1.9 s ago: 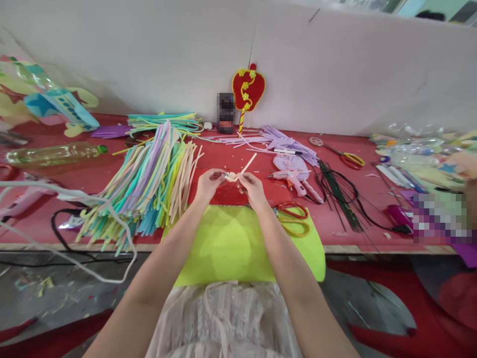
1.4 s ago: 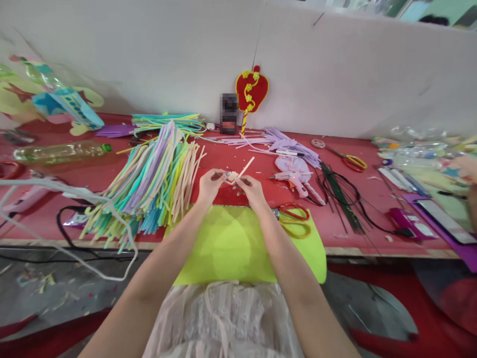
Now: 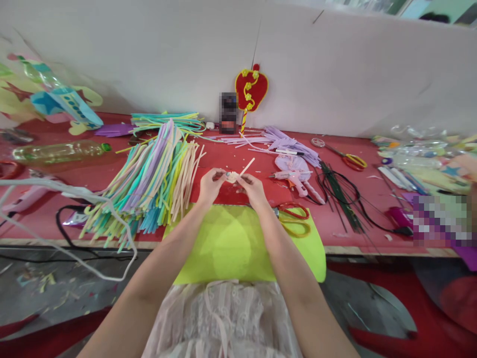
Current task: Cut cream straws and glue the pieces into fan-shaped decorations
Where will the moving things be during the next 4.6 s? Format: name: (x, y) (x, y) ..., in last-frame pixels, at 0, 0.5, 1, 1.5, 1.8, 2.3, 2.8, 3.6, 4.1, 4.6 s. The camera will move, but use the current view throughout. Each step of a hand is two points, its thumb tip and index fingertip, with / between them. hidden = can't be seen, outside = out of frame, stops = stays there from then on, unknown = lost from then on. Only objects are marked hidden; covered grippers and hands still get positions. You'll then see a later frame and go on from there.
bent cream straw: (246, 168) (252, 166) (251, 168) (252, 173) (253, 173) (249, 176) (251, 170) (252, 172) (257, 170) (252, 172)
left hand: (227, 175)/(226, 174) (232, 179)/(231, 179) (230, 179)/(231, 179) (230, 178)/(230, 179) (229, 178)/(229, 179) (229, 180)/(229, 181) (234, 183)/(234, 177) (233, 181)/(233, 182) (224, 173)/(224, 178) (234, 179)/(233, 177)
right hand: (239, 178)/(237, 178) (244, 174)/(241, 174) (242, 175)/(241, 175) (242, 176)/(240, 175) (244, 174)/(242, 174) (242, 176)/(242, 182) (244, 173)/(242, 180) (243, 174)/(240, 181) (249, 171)/(246, 175) (245, 174)/(241, 177)

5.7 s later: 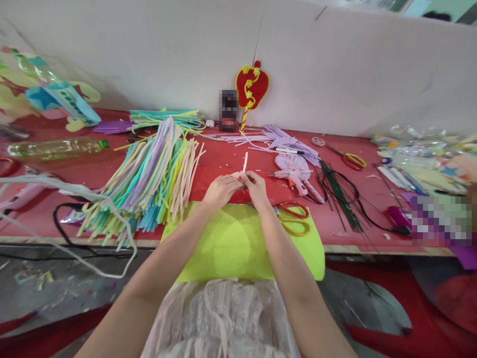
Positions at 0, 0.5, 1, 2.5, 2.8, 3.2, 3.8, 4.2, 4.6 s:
bent cream straw: (245, 166) (244, 166) (243, 166) (259, 167) (260, 167) (247, 168) (250, 167) (248, 167) (246, 170)
left hand: (239, 188)/(243, 188) (239, 188)/(240, 189) (238, 186)/(239, 187) (233, 183)/(235, 179) (232, 182)/(232, 180) (230, 179)/(236, 176) (226, 173)/(230, 168) (231, 175)/(231, 175) (227, 173)/(227, 173)
right hand: (243, 173)/(240, 179) (243, 174)/(239, 179) (243, 174)/(238, 178) (258, 168)/(253, 170) (259, 168)/(253, 170) (246, 173)/(241, 175) (248, 172)/(243, 176) (245, 173)/(242, 175) (241, 175)/(238, 177)

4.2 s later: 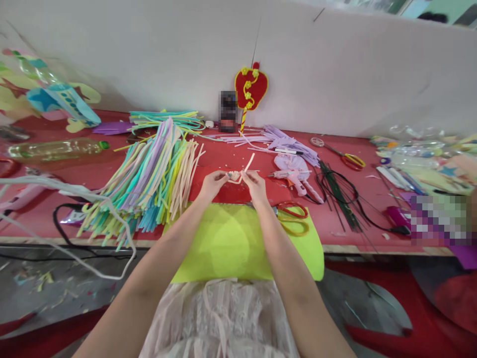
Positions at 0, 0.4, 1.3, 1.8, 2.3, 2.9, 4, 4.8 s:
small cream fan-shaped decoration: (233, 176) (231, 171) (231, 174) (233, 175) (232, 175) (231, 174) (225, 190) (220, 194)
bent cream straw: (247, 167) (245, 170) (247, 169) (249, 168) (249, 168) (249, 170) (233, 175) (218, 182)
left hand: (230, 176)/(230, 176) (226, 173)/(226, 173) (232, 177)/(231, 179) (233, 179)/(232, 180) (233, 179)/(233, 178) (232, 178)/(231, 178) (214, 182)/(216, 181) (213, 191)/(217, 190)
right hand: (244, 173)/(241, 175) (240, 175)/(237, 177) (241, 175)/(238, 176) (242, 174)/(240, 176) (242, 174)/(239, 175) (242, 174)/(239, 176) (228, 186)/(229, 188) (267, 170)/(268, 172)

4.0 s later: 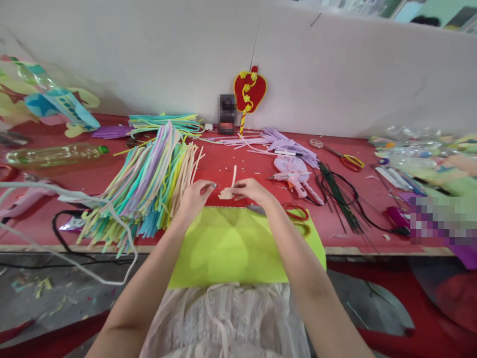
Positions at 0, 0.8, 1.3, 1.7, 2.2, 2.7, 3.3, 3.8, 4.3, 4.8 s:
bent cream straw: (234, 179) (219, 186) (222, 187) (223, 187) (222, 188) stops
pink hot glue gun with orange trigger: (291, 179) (292, 179) (292, 179) (292, 180) (291, 168) (261, 181) (256, 184) (255, 183) (252, 188) (246, 192)
left hand: (215, 187)/(217, 185) (214, 195)/(218, 194) (219, 195)/(224, 193) (220, 197)/(224, 192) (225, 197)/(226, 193) (223, 200)/(224, 191) (221, 196)/(222, 190) (224, 199)/(227, 194) (220, 198)/(223, 194) (220, 199)/(221, 195)
right hand: (230, 190)/(230, 192) (268, 174)/(269, 175) (292, 187)/(302, 186) (292, 187)/(302, 185) (287, 180)/(297, 176) (258, 191)/(269, 185) (255, 194)/(264, 186) (253, 193)/(264, 186) (254, 198)/(261, 188) (251, 202)/(255, 191)

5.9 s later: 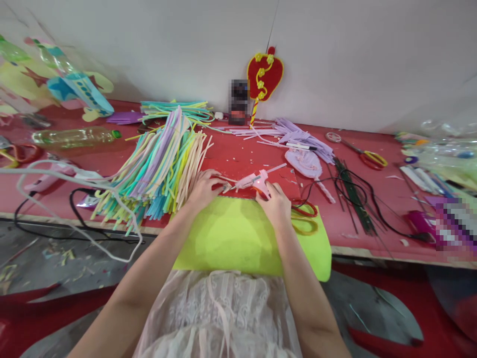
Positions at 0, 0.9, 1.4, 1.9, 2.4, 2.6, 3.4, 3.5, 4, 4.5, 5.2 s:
pink hot glue gun with orange trigger: (256, 181) (258, 180) (256, 178) (256, 178) (256, 177) (259, 175) (279, 176) stops
right hand: (260, 193)/(265, 181) (261, 191)/(267, 181) (259, 189)/(265, 179) (258, 189)/(265, 178) (258, 187)/(264, 178) (260, 186)/(269, 177) (245, 181)/(241, 178) (245, 183)/(239, 179) (238, 187)/(236, 185) stops

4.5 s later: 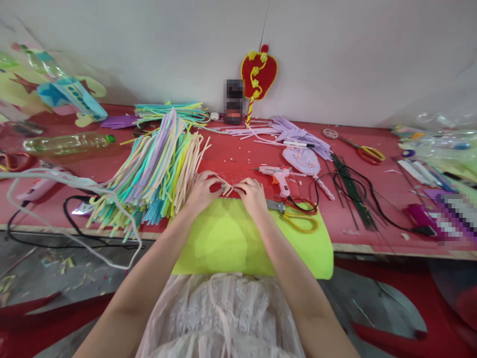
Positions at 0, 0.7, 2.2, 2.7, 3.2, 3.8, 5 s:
bent cream straw: (227, 183) (227, 183) (222, 180) (221, 179) (218, 178) stops

